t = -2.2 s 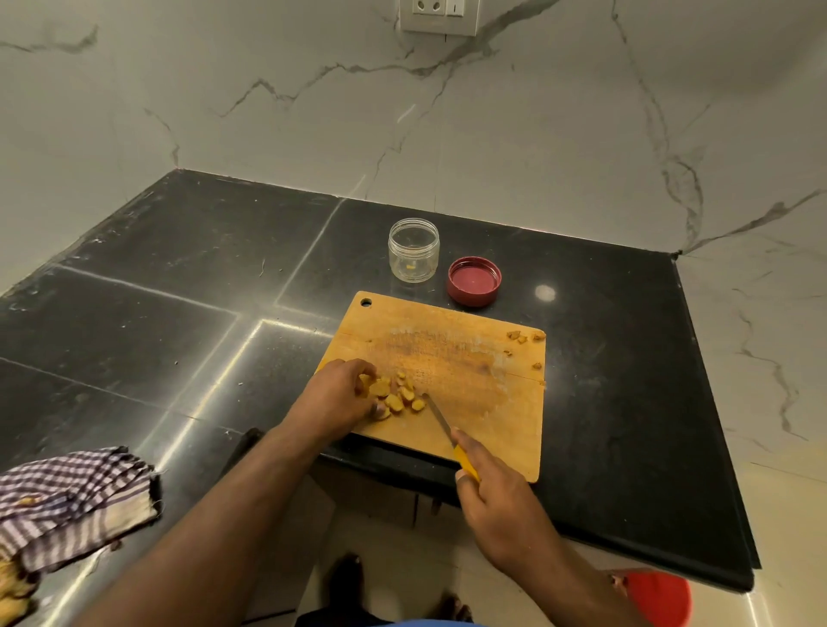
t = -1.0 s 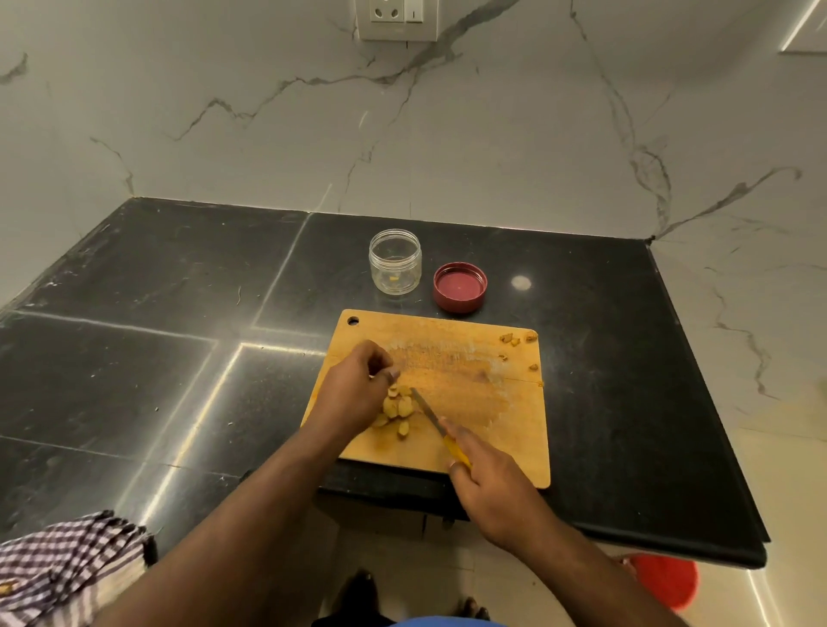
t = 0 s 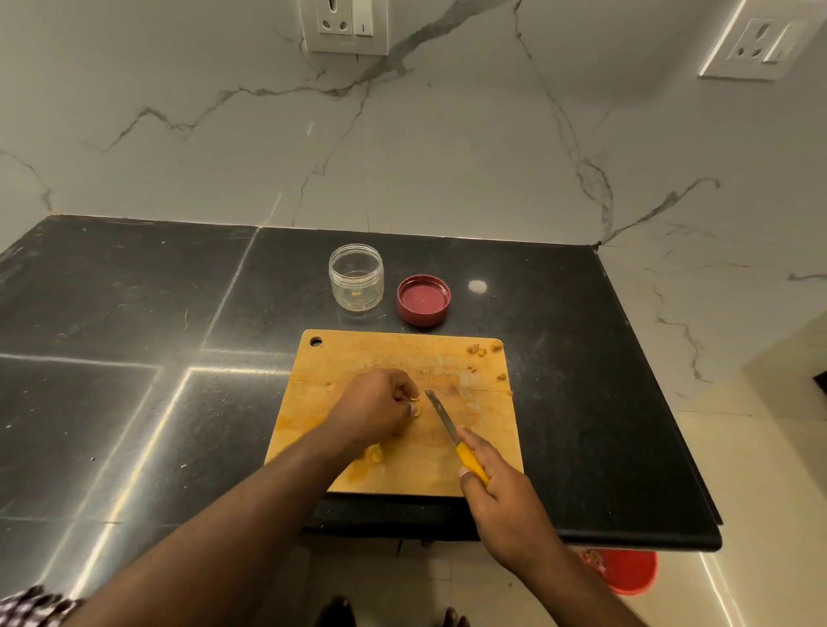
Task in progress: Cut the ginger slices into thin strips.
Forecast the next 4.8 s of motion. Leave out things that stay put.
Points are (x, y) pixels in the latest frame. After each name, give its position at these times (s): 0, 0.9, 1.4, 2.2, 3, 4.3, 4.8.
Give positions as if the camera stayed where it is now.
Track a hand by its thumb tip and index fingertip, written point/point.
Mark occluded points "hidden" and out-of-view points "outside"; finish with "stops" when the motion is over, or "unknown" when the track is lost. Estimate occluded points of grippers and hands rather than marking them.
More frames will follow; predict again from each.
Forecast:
yellow-handled knife: (457, 441) (471, 442) (465, 427) (456, 426) (463, 401) (449, 437) (462, 450)
right hand: (464, 464)/(458, 420) (475, 467)/(470, 423) (473, 450)/(463, 406) (459, 450)/(459, 407) (471, 439)/(467, 393) (452, 468)/(446, 420) (468, 487)/(462, 433)

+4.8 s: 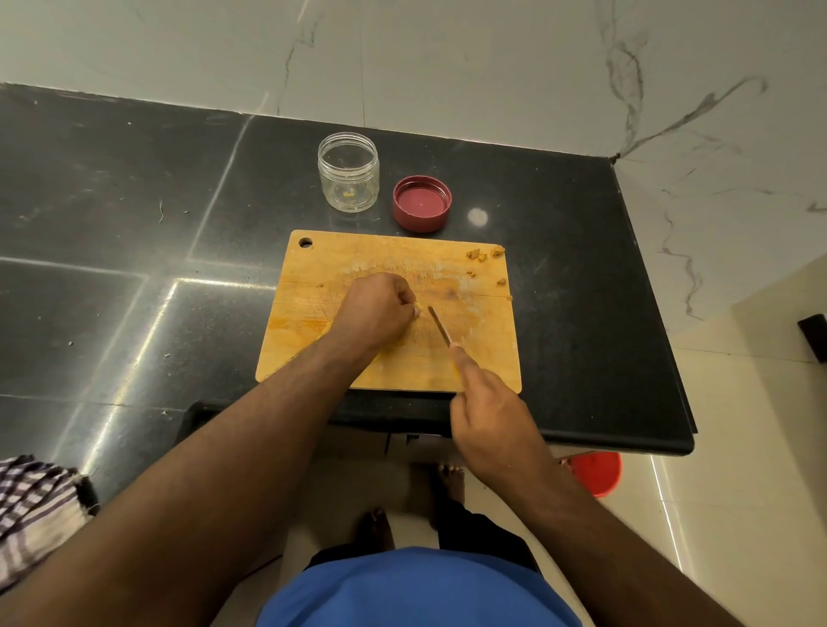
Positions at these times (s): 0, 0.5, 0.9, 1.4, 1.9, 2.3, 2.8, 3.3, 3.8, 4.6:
yellow-handled knife: (454, 349) (456, 356) (475, 369) (475, 345) (437, 335) (442, 350) (450, 345) (432, 332) (450, 343) (430, 333)
right hand: (457, 383)/(455, 333) (463, 379)/(456, 335) (490, 397)/(477, 359) (479, 371)/(474, 324) (442, 362)/(438, 318) (446, 386)/(441, 334) (452, 368)/(447, 319) (437, 360)/(430, 316) (451, 380)/(448, 330) (437, 367)/(427, 331)

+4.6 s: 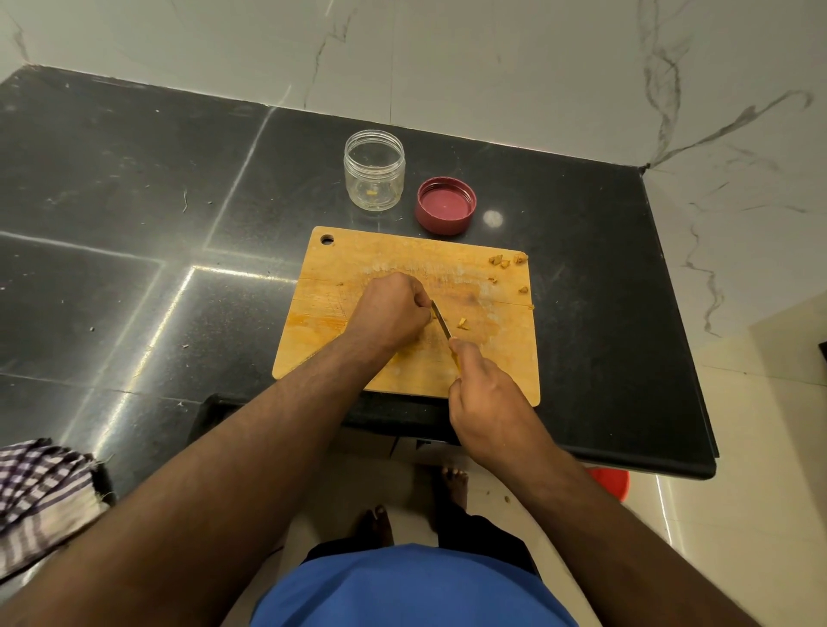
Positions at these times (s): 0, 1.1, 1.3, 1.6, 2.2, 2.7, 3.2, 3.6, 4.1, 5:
yellow-handled knife: (451, 340) (452, 348) (469, 362) (464, 354) (458, 364) (454, 347) (460, 368) (471, 360) (477, 366) (469, 370)
ginger slice: (433, 314) (432, 313) (431, 314) (431, 314) (432, 315) (430, 315) (436, 315) (445, 317) (465, 320) (470, 315)
left hand: (421, 306)/(428, 306) (420, 305)/(427, 306) (420, 307)/(425, 308) (420, 307)/(426, 304) (421, 306)/(425, 305) (420, 305)/(425, 305) (420, 308)/(423, 307) (402, 286)/(409, 280) (378, 299)/(381, 289) (382, 332)/(385, 319)
right hand: (457, 375)/(448, 337) (456, 379)/(448, 339) (473, 398)/(464, 356) (467, 385)/(459, 342) (463, 403)/(454, 359) (461, 379)/(453, 337) (467, 401)/(456, 362) (472, 388)/(467, 346) (481, 401)/(476, 358) (476, 402)/(469, 360)

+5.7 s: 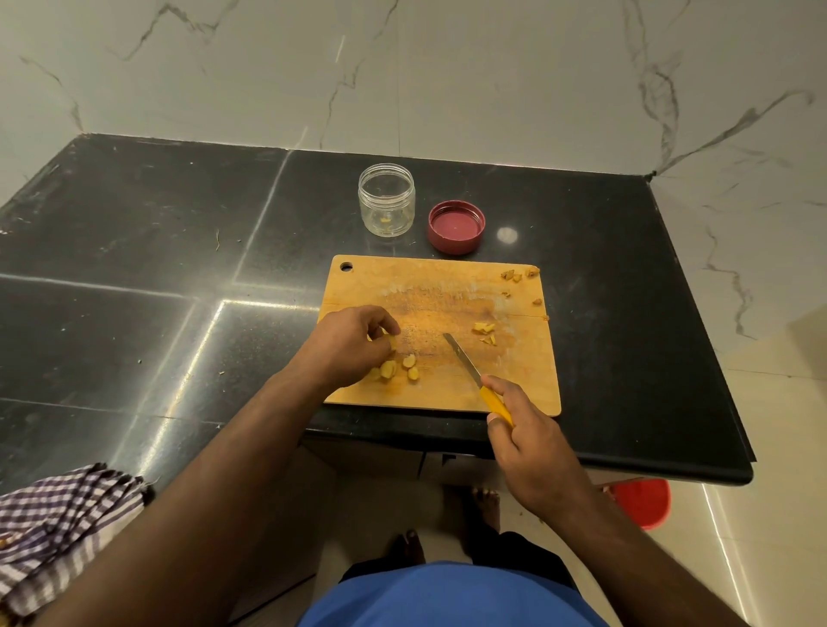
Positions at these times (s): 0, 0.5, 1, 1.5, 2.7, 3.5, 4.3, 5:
yellow-handled knife: (481, 384) (498, 379) (498, 374) (485, 364) (478, 360) (490, 372) (482, 373) (467, 356)
ginger slice: (390, 340) (442, 329) (444, 334) stops
left hand: (389, 337)/(397, 332) (442, 326)/(442, 317) (441, 330)/(437, 320) (447, 328)/(443, 319) (447, 328)/(444, 324) (445, 328)/(442, 321) stops
right hand: (491, 415)/(480, 376) (507, 410)/(497, 370) (509, 404)/(498, 366) (492, 389)/(484, 350) (484, 384)/(476, 344) (493, 395)/(485, 353) (490, 404)/(481, 359) (475, 381)/(464, 344)

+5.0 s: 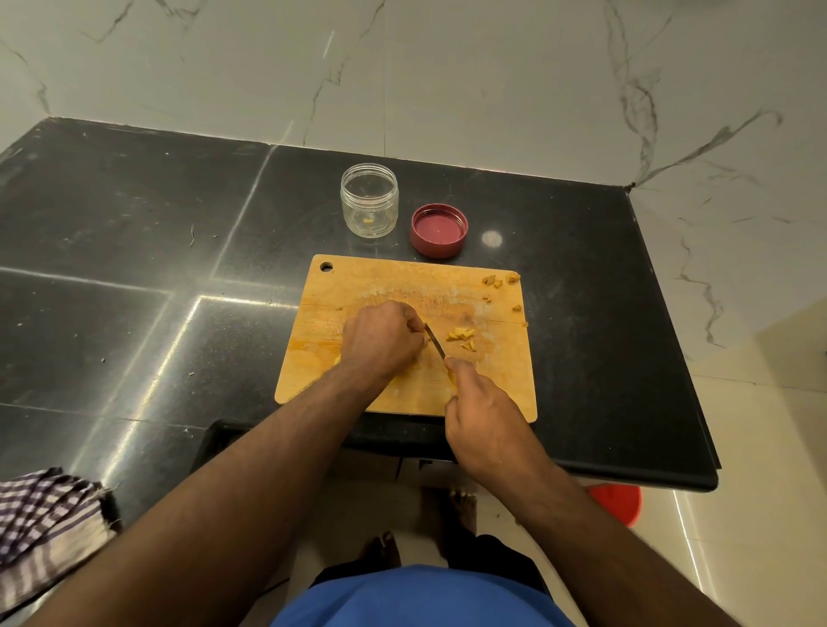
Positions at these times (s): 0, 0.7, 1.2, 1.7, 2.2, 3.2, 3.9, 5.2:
yellow-handled knife: (446, 362) (456, 369) (453, 376) (452, 371) (454, 378) (462, 377) (471, 369) (467, 395)
ginger slice: (428, 337) (426, 339) (427, 339) (424, 339) (426, 341) (425, 340) (455, 342) (452, 337)
left hand: (420, 331)/(421, 330) (419, 335)/(419, 328) (417, 332)/(419, 333) (418, 333)/(418, 330) (416, 332)/(417, 333) (413, 331)/(416, 333) (361, 321)/(372, 311) (373, 349)/(378, 340)
right hand: (453, 387)/(443, 349) (461, 394)/(452, 352) (459, 405)/(448, 364) (458, 395)/(448, 354) (459, 409)/(449, 367) (466, 409)/(456, 368) (475, 406)/(467, 365) (475, 424)/(465, 384)

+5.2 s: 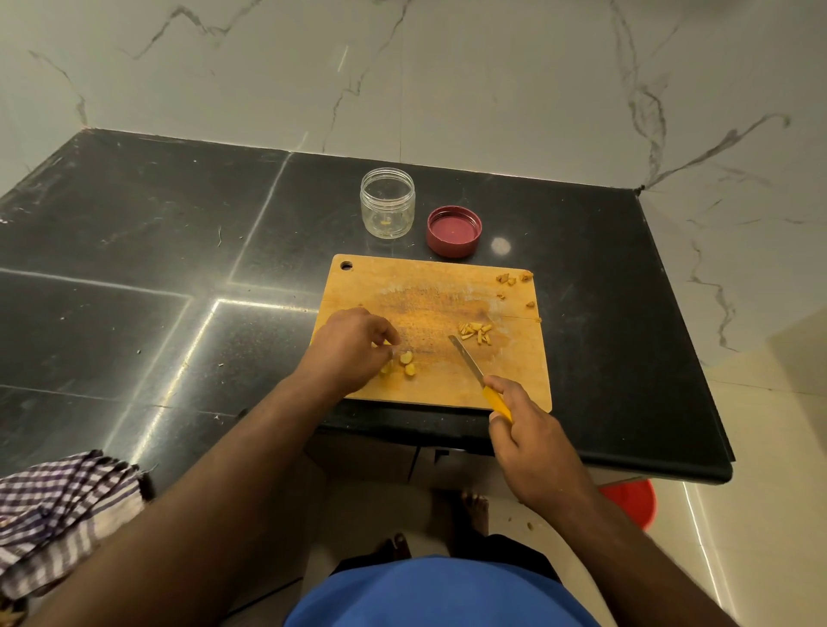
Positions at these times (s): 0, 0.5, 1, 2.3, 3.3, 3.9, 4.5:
yellow-handled knife: (485, 384) (482, 385) (499, 381) (463, 361) (461, 361) (469, 367) (475, 379)
ginger slice: (406, 357) (409, 356) (439, 331) (439, 334) (440, 336) stops
left hand: (393, 341)/(397, 334) (409, 348)/(417, 346) (436, 325)/(441, 321) (432, 324)/(434, 328) stops
right hand: (492, 411)/(482, 374) (491, 413)/(481, 375) (507, 408)/(497, 372) (470, 393)/(461, 354) (465, 393)/(456, 356) (472, 399)/(464, 357) (478, 417)/(468, 374)

